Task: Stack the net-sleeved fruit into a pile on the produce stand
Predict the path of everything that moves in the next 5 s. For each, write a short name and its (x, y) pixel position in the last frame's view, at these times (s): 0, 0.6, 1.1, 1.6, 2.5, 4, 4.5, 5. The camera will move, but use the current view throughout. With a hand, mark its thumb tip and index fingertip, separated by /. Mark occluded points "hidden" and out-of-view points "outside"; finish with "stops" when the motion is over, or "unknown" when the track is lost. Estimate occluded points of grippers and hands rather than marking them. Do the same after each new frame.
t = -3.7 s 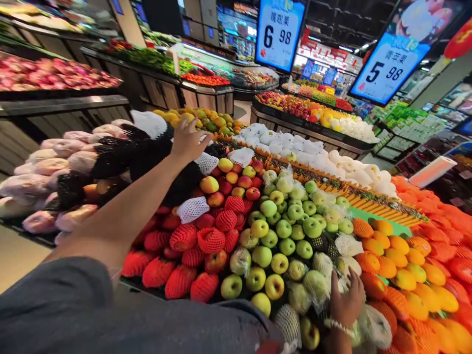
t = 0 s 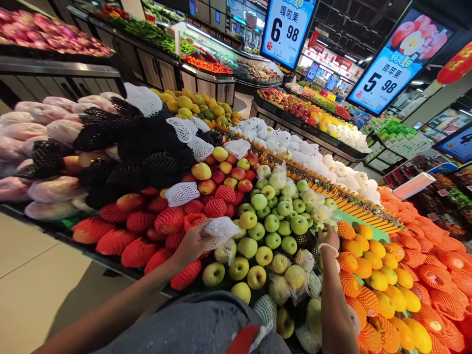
clear plastic wrapper: (221, 231) (123, 135) (176, 129) (208, 124) stops
green apple: hidden (300, 236) (298, 283) (307, 251) (298, 226) (300, 228) hidden hidden
black foam net sleeve: (305, 239) (305, 239) (305, 239) (305, 239) hidden hidden (312, 241) (323, 256)
left hand: (219, 235)/(223, 223) (114, 148)/(77, 130) (201, 113)/(199, 119) (193, 143)/(196, 139) (208, 285)/(217, 290) (236, 269)/(244, 271) (301, 241)/(309, 223) (307, 247)/(306, 235)
right hand: (319, 230)/(322, 227) (295, 234)/(307, 231) (305, 294)/(287, 284) (296, 253)/(314, 246) (293, 228)/(301, 222) unknown

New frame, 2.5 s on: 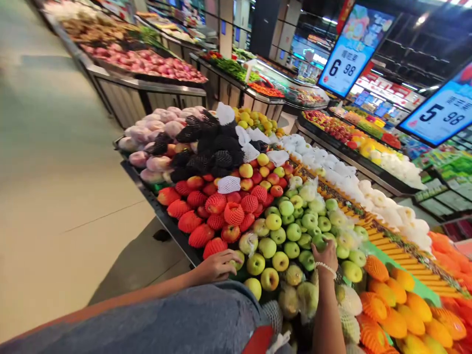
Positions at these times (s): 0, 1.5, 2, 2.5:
black foam net sleeve: hidden hidden (332, 267) (343, 287)
left hand: (230, 267)/(235, 275) (255, 262)/(261, 267) (320, 262)/(331, 246) (325, 271)/(326, 258)

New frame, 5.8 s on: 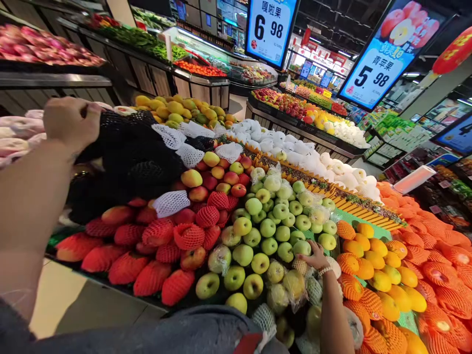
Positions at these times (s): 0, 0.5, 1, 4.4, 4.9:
black foam net sleeve: (103, 118) (79, 115) (79, 115) hidden hidden
black foam net sleeve: hidden hidden (259, 257) (196, 127) (196, 127)
white foam net sleeve: hidden hidden hidden (301, 265) (314, 268)
plastic-wrapped green apple: hidden hidden hidden (302, 270) (314, 271)
left hand: (108, 106)/(101, 108) (95, 164)/(100, 162) (255, 267)/(261, 245) (245, 318)/(243, 312) (272, 295)/(276, 285)

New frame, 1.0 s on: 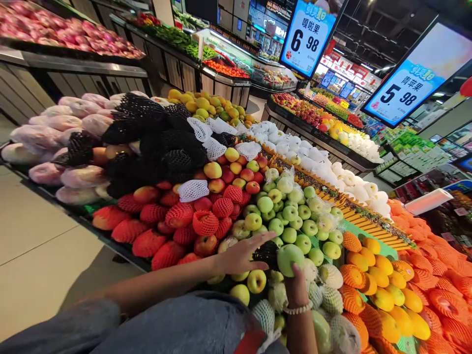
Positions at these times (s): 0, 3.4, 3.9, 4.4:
black foam net sleeve: (266, 254) (223, 124) stops
white foam net sleeve: hidden (305, 269) (321, 272) (278, 264)
plastic-wrapped green apple: hidden (305, 274) (320, 275) (281, 271)
left hand: (266, 261)/(273, 242) (246, 310)/(245, 304) (276, 292)/(280, 283) unknown

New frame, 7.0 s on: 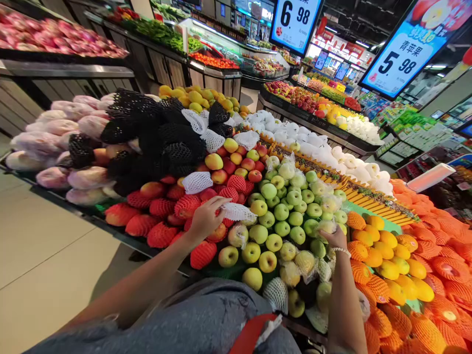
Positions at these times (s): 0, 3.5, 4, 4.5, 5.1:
white foam net sleeve: (237, 211) (184, 119) (185, 100) (201, 112) (201, 112)
left hand: (224, 208)/(231, 200) (171, 131)/(168, 121) (194, 110)/(181, 104) (239, 162)/(240, 149) (250, 249)/(259, 246)

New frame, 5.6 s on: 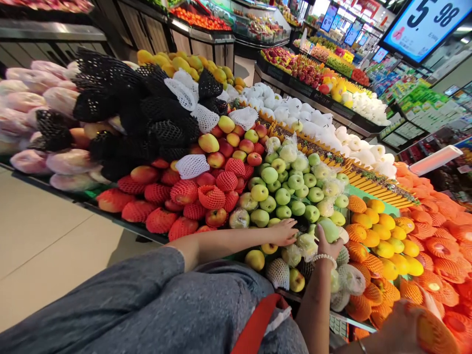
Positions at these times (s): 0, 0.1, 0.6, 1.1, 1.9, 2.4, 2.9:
black foam net sleeve: (301, 227) (301, 226) (258, 186) (247, 218) (250, 216) (252, 217) (249, 215)
left hand: (295, 240)/(296, 233) (297, 233)/(298, 231) (247, 201)/(253, 192) (241, 234)/(242, 234) (250, 236)/(255, 230) (251, 238)/(256, 232) (246, 234)/(251, 230)
right hand: (317, 225)/(331, 232) (319, 227)/(334, 233) (293, 221)/(301, 221) (300, 211)/(303, 209) (292, 205)/(294, 197) (292, 208)/(292, 196) (335, 216)/(345, 220)

